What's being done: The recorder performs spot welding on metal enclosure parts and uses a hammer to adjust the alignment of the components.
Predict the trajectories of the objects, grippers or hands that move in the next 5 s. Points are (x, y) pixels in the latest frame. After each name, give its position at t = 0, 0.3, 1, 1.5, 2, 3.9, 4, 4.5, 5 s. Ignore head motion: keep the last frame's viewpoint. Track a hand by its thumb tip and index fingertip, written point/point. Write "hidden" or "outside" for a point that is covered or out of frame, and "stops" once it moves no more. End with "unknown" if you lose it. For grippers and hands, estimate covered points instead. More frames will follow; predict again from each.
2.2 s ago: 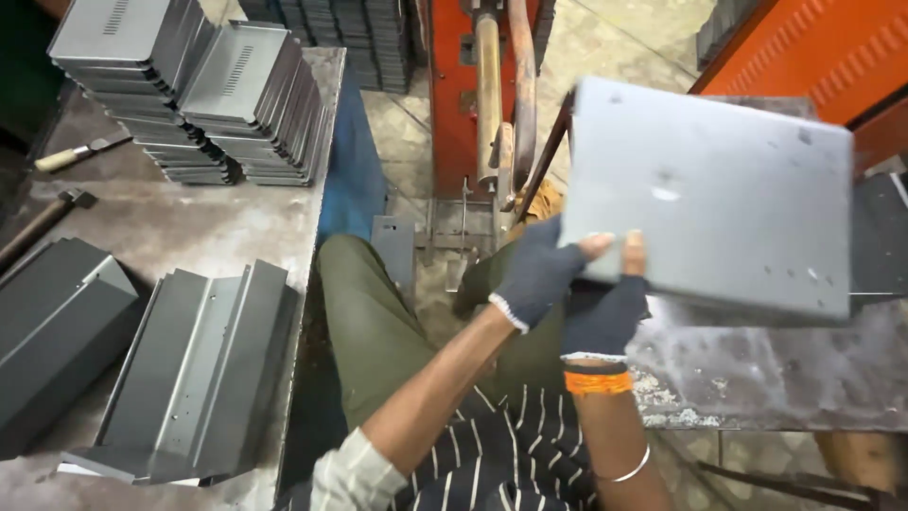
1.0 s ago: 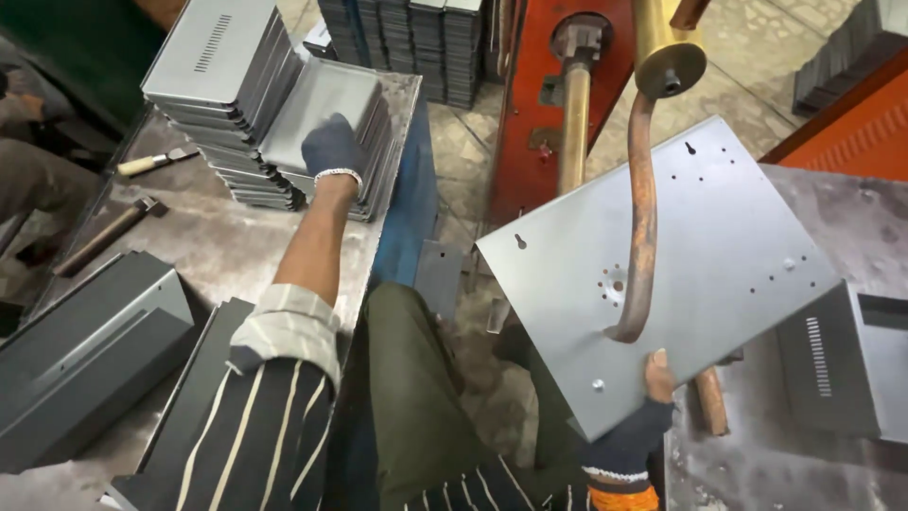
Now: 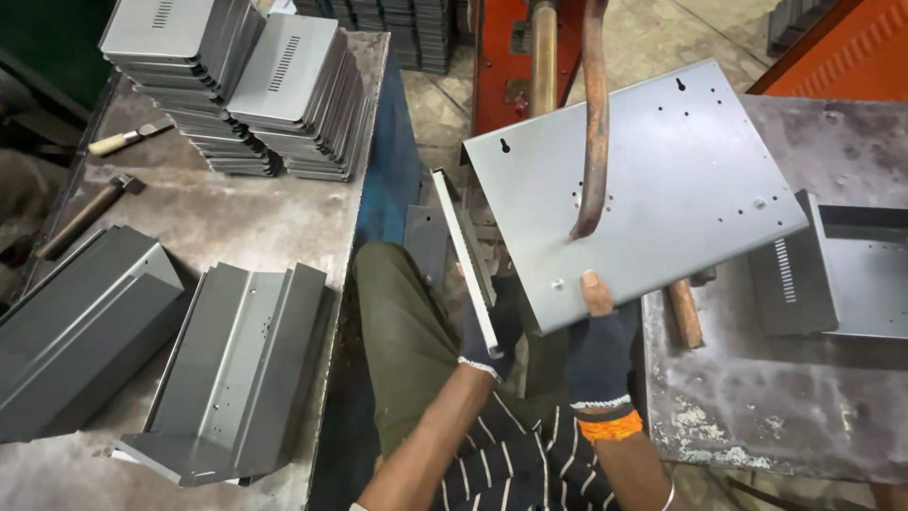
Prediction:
gray folded metal enclosure body: (634, 192) (640, 184) (631, 186) (633, 183) (648, 153) (633, 150) (627, 154) (652, 164) (683, 155)
gray vented end plate: (468, 263) (428, 227) (489, 256) (503, 236) (536, 198) (540, 239) (565, 268) (636, 282) (652, 262)
left hand: (486, 286)/(501, 283) (463, 276)/(479, 271) (466, 240)/(489, 248) (481, 222)/(497, 215) (583, 296)/(514, 192) (513, 217)/(478, 185) (481, 199)/(457, 172) (528, 225)/(547, 196) (547, 218)/(567, 198)
right hand: (589, 275)/(598, 260) (591, 260)/(619, 255) (591, 265)/(604, 251) (599, 266)/(601, 252) (623, 226)/(622, 219) (631, 206)/(655, 210) (645, 218)/(657, 215) (727, 232)/(705, 219) (743, 227)/(731, 206)

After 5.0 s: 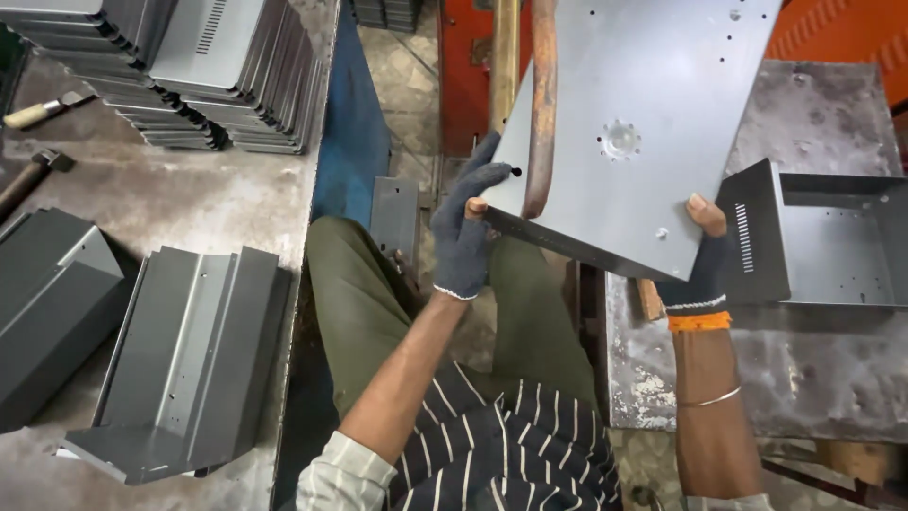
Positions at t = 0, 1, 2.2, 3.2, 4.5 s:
gray folded metal enclosure body: (631, 125) (609, 91) (560, 88) (545, 76) (669, 170)
gray vented end plate: (582, 253) (598, 226) (529, 224) (512, 220) (506, 211)
left hand: (488, 198)/(512, 175) (533, 227)/(515, 169) (462, 209)/(432, 158) (448, 192)/(402, 148) (523, 220)/(499, 139)
right hand: (693, 199)/(683, 177) (707, 155)/(680, 135) (639, 161)/(632, 160) (601, 178)/(590, 159) (593, 129)/(625, 164)

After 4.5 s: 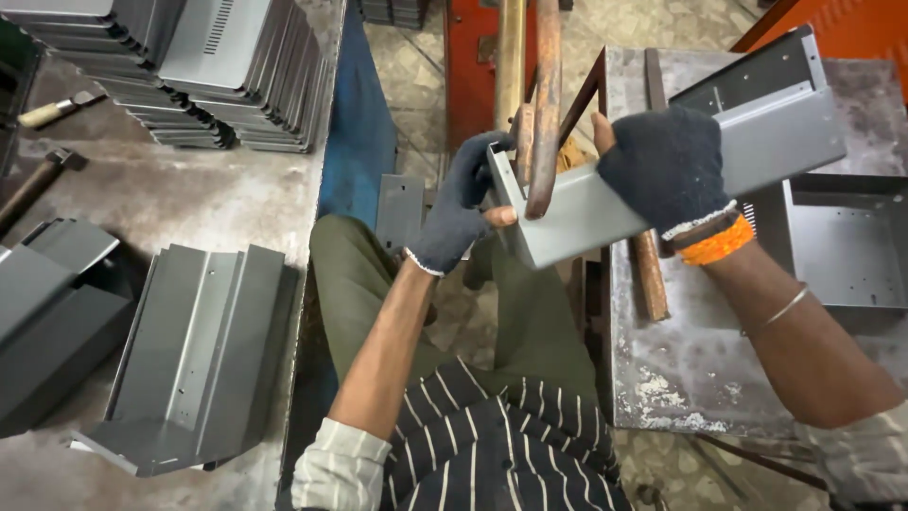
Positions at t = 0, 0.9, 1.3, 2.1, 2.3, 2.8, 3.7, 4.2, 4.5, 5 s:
gray folded metal enclosure body: (674, 170) (670, 178) (664, 179) (655, 168) (658, 171) (635, 266) (536, 330) (413, 189) (408, 136) (399, 133)
gray vented end plate: (508, 210) (508, 218) (504, 207) (504, 209) (506, 210) (472, 273) (562, 308) (544, 254) (543, 225) (539, 219)
left hand: (525, 219)/(502, 137) (521, 225)/(500, 148) (519, 210)/(501, 134) (454, 152)/(512, 143) (444, 158)/(506, 143) (481, 269)/(468, 185) (426, 228)/(421, 279) (487, 166)/(456, 191) (481, 123)/(451, 126) (475, 117)/(454, 120)
right hand: (597, 128)/(630, 163) (593, 135)/(627, 169) (596, 126)/(626, 154) (593, 121)/(623, 144) (594, 141)/(617, 154) (561, 211)/(590, 247) (702, 285)/(654, 235) (546, 261)/(581, 181) (536, 236)/(562, 156) (535, 223)/(559, 160)

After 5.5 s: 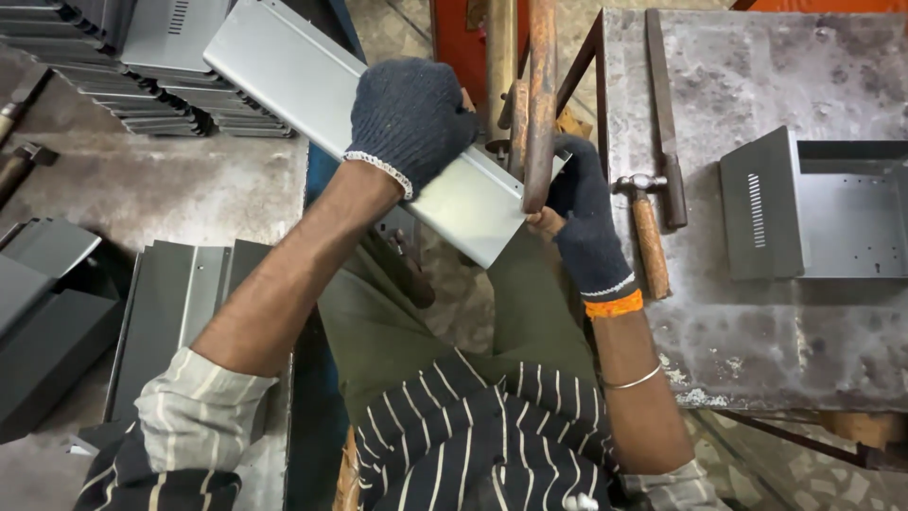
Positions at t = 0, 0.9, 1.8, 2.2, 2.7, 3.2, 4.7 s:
gray folded metal enclosure body: (372, 125) (374, 126) (391, 106) (393, 150) (728, 389) outside hidden
gray vented end plate: (533, 207) (541, 202) (551, 183) (554, 207) outside outside hidden
gray folded metal enclosure body: (182, 326) (182, 326) (182, 326) (182, 326) (182, 326) (182, 326) (187, 377)
left hand: (459, 108)/(444, 105) (462, 109)/(443, 117) (478, 93)/(456, 89) (477, 132)/(457, 146) (904, 461)/(816, 437) (857, 327)/(842, 316) (260, 306)/(202, 291)
right hand: (523, 214)/(550, 145) (549, 208)/(563, 131) (587, 154)/(558, 140) (593, 171)/(572, 151) outside outside (268, 340)/(196, 285)

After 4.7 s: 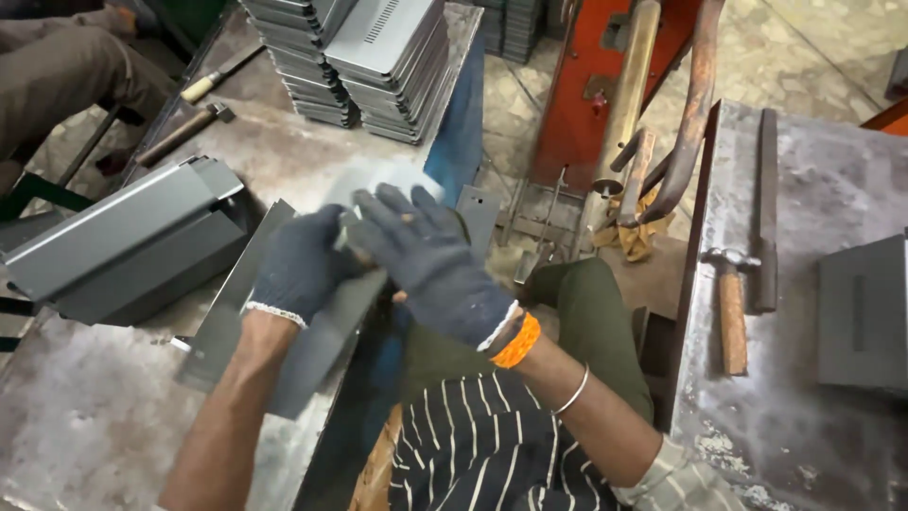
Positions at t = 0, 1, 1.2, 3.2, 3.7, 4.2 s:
gray folded metal enclosure body: (305, 298) outside outside hidden hidden (732, 211)
gray vented end plate: (380, 23) (380, 23) (380, 23) (404, 17) (403, 19) outside
left hand: (378, 259)/(334, 235) (785, 299)/(767, 259) (807, 330)/(791, 299) (416, 36)/(355, 12) (429, 48)/(361, 18) outside
right hand: (386, 282)/(363, 213) (868, 284)/(830, 273) (839, 341)/(798, 324) unknown

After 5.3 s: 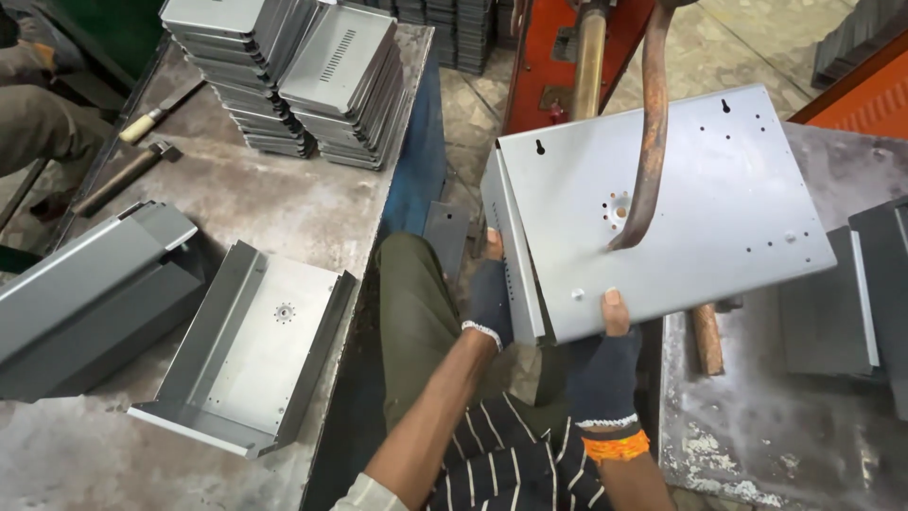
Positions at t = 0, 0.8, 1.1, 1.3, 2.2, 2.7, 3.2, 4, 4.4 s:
gray folded metal enclosure body: (664, 213) (660, 203) (688, 176) (713, 160) (713, 155) (712, 151) (686, 182) (643, 119) (649, 133)
gray vented end plate: (511, 248) (515, 240) (538, 206) (549, 182) (564, 169) (560, 169) (556, 267) (538, 207) (555, 237)
left hand: (490, 238)/(515, 250) (515, 248)/(511, 234) (580, 285)/(525, 203) (587, 275)/(537, 187) (595, 270)/(550, 180) (589, 272)/(543, 172) (526, 216)/(498, 174) (507, 141)/(491, 123) (501, 174)/(492, 154)
right hand: (616, 301)/(596, 284) (626, 281)/(625, 268) (639, 240)/(637, 234) (655, 220)/(652, 215) (670, 228)/(651, 222) (658, 205)/(645, 203) (678, 273)/(676, 269) (651, 212)/(630, 192) (678, 221)/(666, 208)

